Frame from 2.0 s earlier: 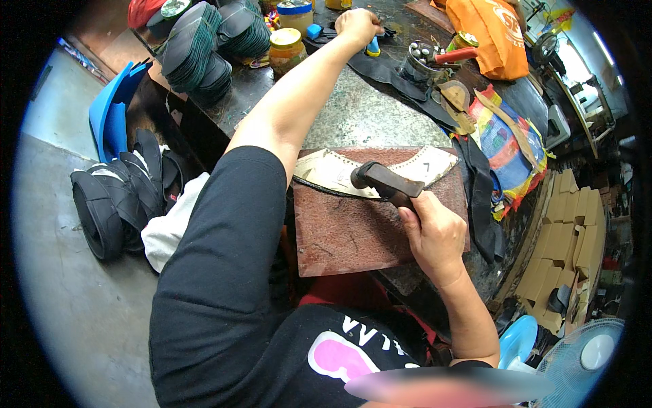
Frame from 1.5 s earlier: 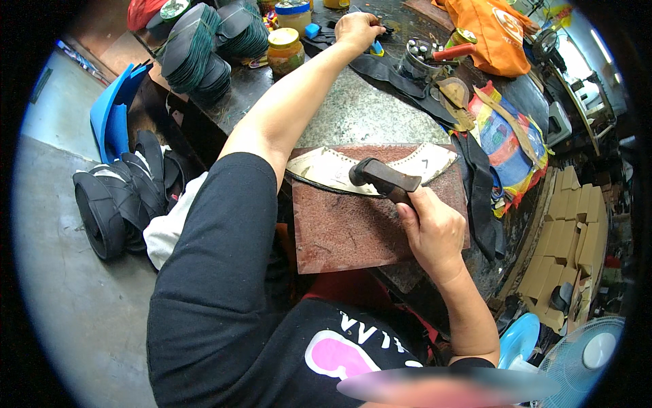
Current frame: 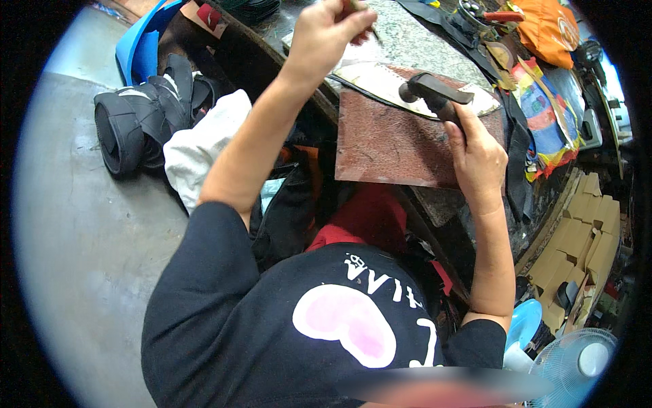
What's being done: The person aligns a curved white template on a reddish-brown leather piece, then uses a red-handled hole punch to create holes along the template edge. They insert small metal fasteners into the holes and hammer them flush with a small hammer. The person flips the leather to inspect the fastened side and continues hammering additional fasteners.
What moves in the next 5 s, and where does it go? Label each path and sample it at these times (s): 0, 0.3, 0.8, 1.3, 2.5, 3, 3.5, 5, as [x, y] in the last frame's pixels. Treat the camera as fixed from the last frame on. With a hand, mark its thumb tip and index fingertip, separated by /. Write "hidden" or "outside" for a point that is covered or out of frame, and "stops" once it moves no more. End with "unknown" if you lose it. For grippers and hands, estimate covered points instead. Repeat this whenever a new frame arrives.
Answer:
small claw hammer: [440, 101] [443, 103] [443, 104] [448, 30] [443, 68] [430, 79] [428, 79] [433, 83]
metal hole punch: [365, 20] [355, 41] [362, 43] [394, 44] [381, 45] [385, 48] [373, 45] [378, 48]
left hand: [367, 15]/[366, 19] [365, 41]/[365, 42] [372, 45]/[372, 41] [394, 55]/[389, 45] [388, 53]/[382, 48] [390, 55]/[385, 47] [380, 46]/[381, 47] [387, 49]/[385, 48]
right hand: [447, 124]/[454, 102] [449, 128]/[458, 106] [451, 132]/[460, 111] [478, 64]/[484, 29] [458, 93]/[465, 59] [444, 101]/[450, 73] [439, 108]/[446, 81] [445, 115]/[452, 88]

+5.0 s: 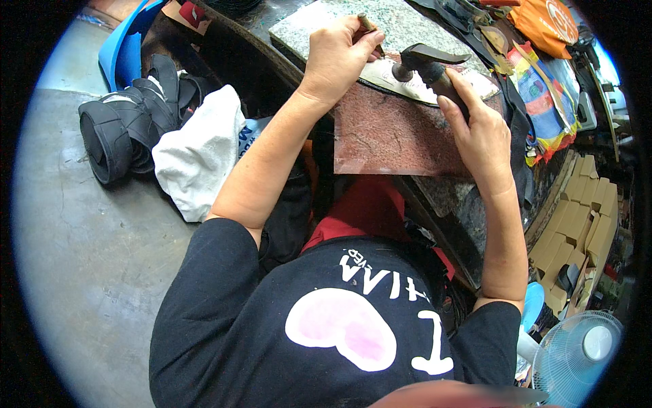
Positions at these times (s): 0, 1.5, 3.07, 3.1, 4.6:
small claw hammer: [431, 69] [453, 65] [592, 114] [592, 101] [475, 68]
metal hole punch: [372, 34] [381, 36] [406, 43] stops
left hand: [381, 34]/[379, 34] [390, 42]/[385, 37] [409, 55]/[405, 41] stops
right hand: [444, 101]/[450, 73] [468, 92]/[472, 65] [546, 73]/[535, 53] [526, 72]/[519, 48] [478, 98]/[485, 69]

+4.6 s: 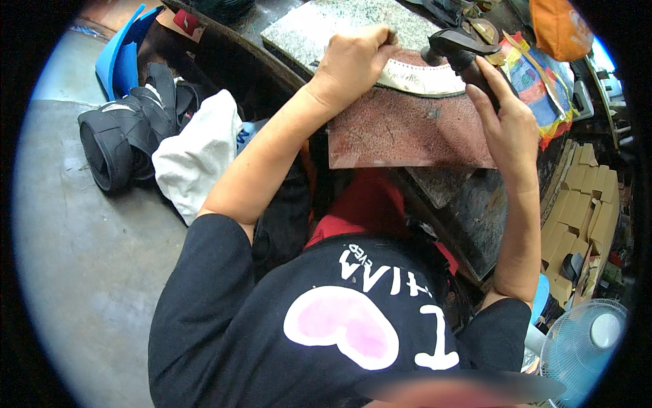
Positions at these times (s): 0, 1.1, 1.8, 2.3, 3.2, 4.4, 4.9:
small claw hammer: [464, 58] [485, 33] [519, 91] [463, 84] [508, 48] [509, 45] [443, 80]
metal hole punch: [391, 37] [406, 41] [382, 39] [388, 44] [400, 43] [398, 44] [408, 51]
left hand: [398, 46]/[389, 37] [405, 51]/[396, 44] [390, 42]/[388, 37] [392, 48]/[390, 44] [407, 54]/[400, 42] [407, 51]/[402, 43] [411, 60]/[400, 56]
right hand: [468, 88]/[473, 59] [499, 70]/[501, 33] [521, 108]/[515, 103] [470, 114]/[478, 87] [509, 91]/[515, 64] [511, 90]/[515, 61] [456, 110]/[465, 84]

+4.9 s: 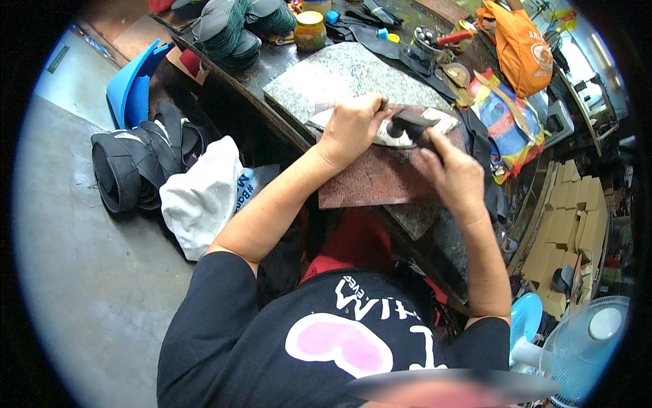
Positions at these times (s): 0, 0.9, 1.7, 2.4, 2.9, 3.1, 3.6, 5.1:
small claw hammer: [415, 128] [423, 131] [445, 109] [433, 127] [432, 128] [429, 131] [516, 107] [443, 130]
metal hole punch: [384, 105] [368, 101] [392, 104] [378, 101] [382, 99] [369, 94] [397, 105] [383, 102]
left hand: [387, 112]/[378, 110] [374, 100]/[373, 102] [392, 113]/[389, 105] [385, 106]/[381, 103] [386, 106]/[383, 100] [376, 92]/[378, 96] [398, 113]/[395, 103] [391, 106]/[390, 105]
right hand: [427, 153]/[434, 128] [428, 153]/[435, 131] [442, 139]/[451, 114] [442, 147]/[449, 123] [438, 150]/[446, 127] [431, 156]/[439, 132] [479, 138]/[495, 104] [447, 154]/[455, 130]

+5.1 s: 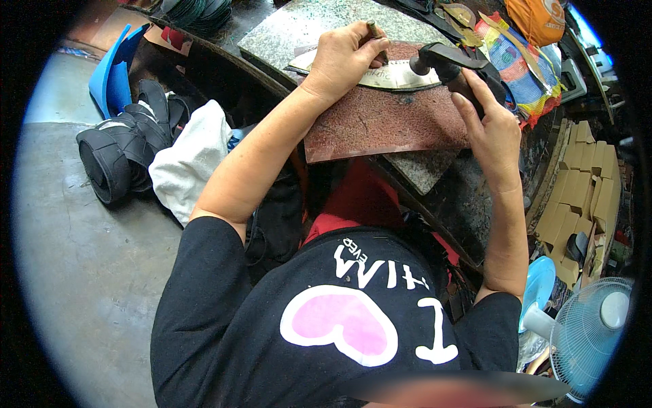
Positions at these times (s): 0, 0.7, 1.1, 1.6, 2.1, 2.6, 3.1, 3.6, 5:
small claw hammer: [449, 69] [444, 122] [453, 123] [609, 158] [450, 121] [462, 120] [464, 118] [458, 120] [498, 157]
metal hole punch: [376, 40] [381, 74] [381, 79] [414, 83] [376, 72] [391, 78] [406, 82] [383, 75] [386, 79]
curved white template on dark leather: [381, 76] [381, 115] [388, 119] [398, 120] [390, 114] [394, 116] [397, 119] [390, 119] [388, 121]
left hand: [386, 44]/[384, 43] [392, 73]/[388, 72] [390, 81]/[390, 80] [417, 96]/[408, 85] [389, 72]/[389, 74] [403, 86]/[397, 79] [410, 93]/[402, 86] [393, 75]/[393, 77] [395, 81]/[393, 80]
right hand: [456, 96]/[464, 69] [448, 150]/[457, 123] [457, 149]/[467, 120] [578, 177]/[577, 138] [455, 146]/[465, 119] [474, 144]/[482, 112] [465, 147]/[474, 118] [461, 147]/[470, 120] [428, 130]/[420, 111]

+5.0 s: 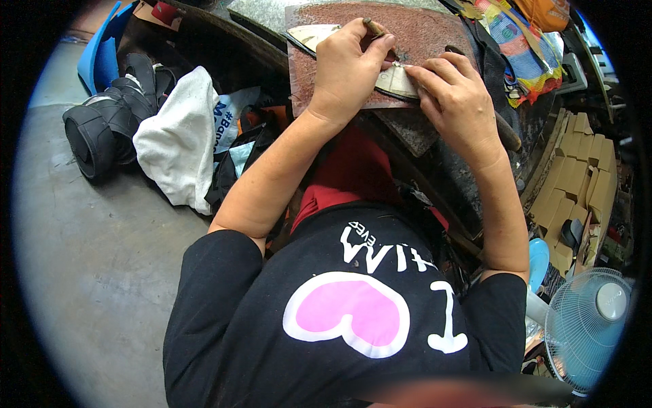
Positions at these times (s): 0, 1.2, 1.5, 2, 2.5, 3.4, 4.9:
small claw hammer: [498, 122] [618, 154] [477, 76] [456, 80] [495, 69] [498, 76] [500, 81]
metal hole punch: [380, 37] [421, 49] [408, 44] [388, 39] [423, 47] [408, 38] [426, 49]
curved white template on dark leather: [381, 80] [397, 81] [395, 79] [387, 78] [398, 79] stops
left hand: [390, 39]/[388, 38] [420, 61]/[414, 48] [414, 55]/[406, 45] [397, 39]/[395, 40] [426, 58]/[418, 47] [416, 49]/[409, 39] [433, 60]/[424, 47]
right hand: [424, 91]/[416, 70] [593, 143]/[600, 100] [482, 112]/[490, 81] [466, 115]/[471, 85] [510, 111]/[519, 77] [507, 120]/[519, 87] [497, 112]/[509, 80]

